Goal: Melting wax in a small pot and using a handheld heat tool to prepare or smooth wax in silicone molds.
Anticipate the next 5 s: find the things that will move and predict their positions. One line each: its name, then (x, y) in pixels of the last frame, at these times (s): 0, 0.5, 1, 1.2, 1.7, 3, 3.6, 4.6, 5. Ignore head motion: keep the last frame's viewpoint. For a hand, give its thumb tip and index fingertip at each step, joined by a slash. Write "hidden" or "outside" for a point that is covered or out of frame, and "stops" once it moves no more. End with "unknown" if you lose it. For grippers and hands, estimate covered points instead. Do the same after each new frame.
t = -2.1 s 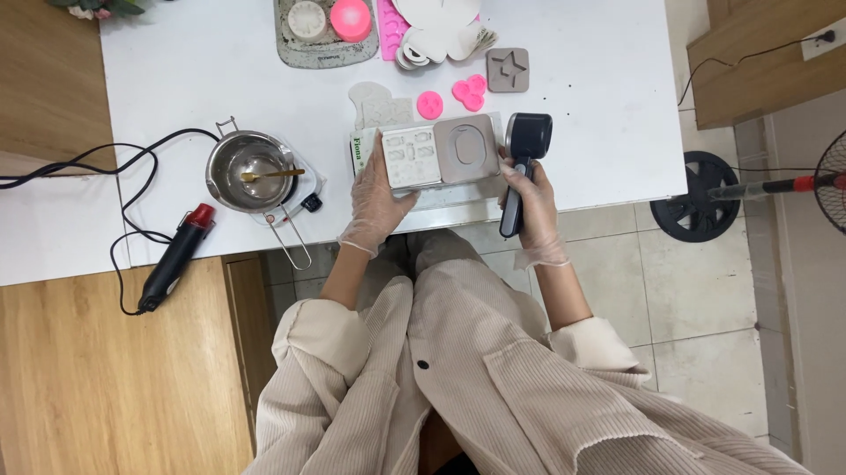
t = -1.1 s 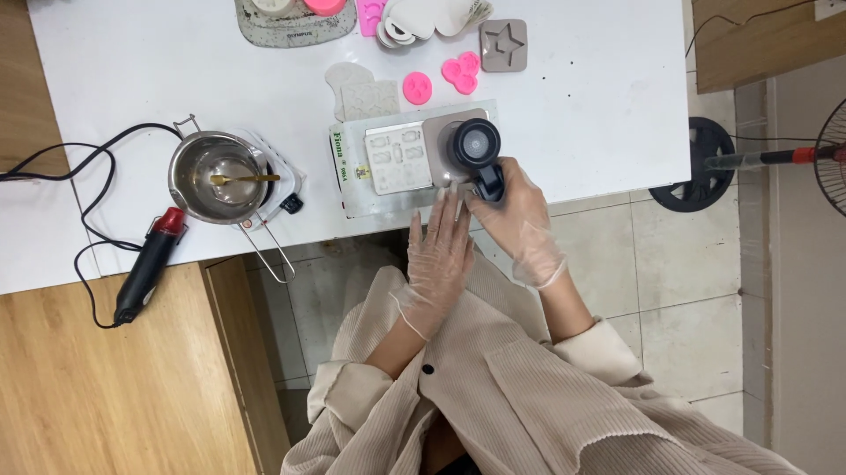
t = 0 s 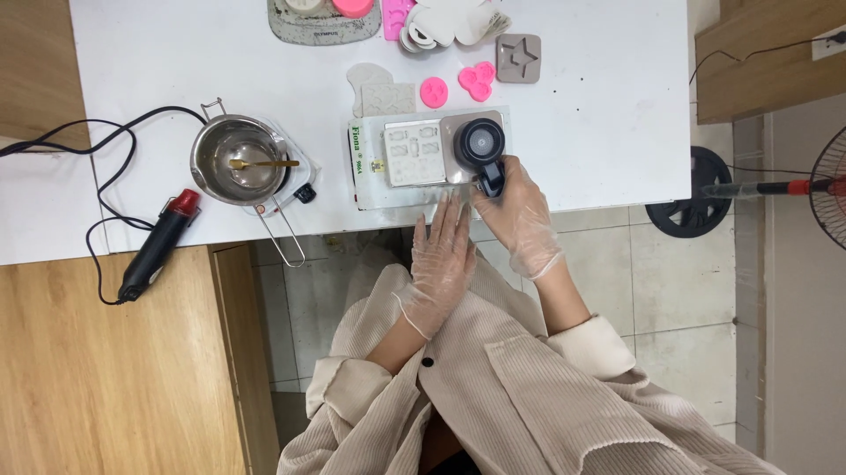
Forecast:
black handheld mini fan: (485, 158) (514, 149) (524, 158) (519, 157) (513, 158) (513, 150) (516, 146) (492, 149) (513, 148)
left hand: (471, 251)/(463, 207) (482, 229)/(468, 171) (495, 171)/(481, 104) (492, 163)/(484, 106) (488, 167)/(490, 108) (472, 179)/(481, 137) (483, 214)/(478, 164) (474, 203)/(476, 163) (474, 198)/(478, 153)
right hand: (475, 190)/(498, 165) (493, 172)/(513, 154) (496, 178)/(517, 163) (493, 177)/(512, 162) (487, 180)/(506, 160) (489, 170)/(504, 156) (492, 164)/(507, 152) (473, 168)/(487, 153) (498, 156)/(500, 153)

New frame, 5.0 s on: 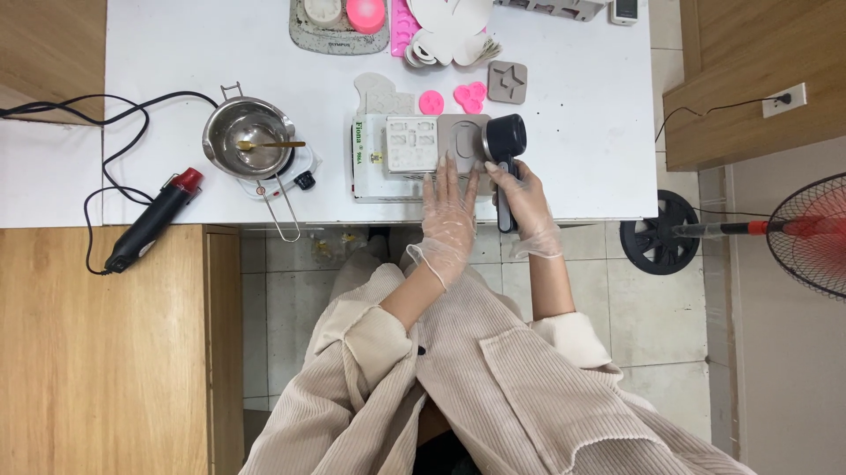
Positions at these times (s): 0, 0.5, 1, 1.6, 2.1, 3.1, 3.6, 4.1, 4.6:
left hand: (468, 209)/(473, 166) (470, 209)/(476, 167) (472, 216)/(477, 169) (469, 220)/(477, 172) (473, 226)/(479, 170) (478, 213)/(446, 174) (515, 276)/(465, 229) (497, 291)/(449, 271) (476, 277)/(448, 240)
right hand: (491, 166)/(493, 167) (516, 154)/(490, 171) (508, 157)/(486, 172) (500, 165)/(484, 178) (497, 168)/(484, 181) (491, 166)/(484, 177) (491, 167)/(488, 178) (491, 166)/(494, 179) (486, 168)/(495, 175)

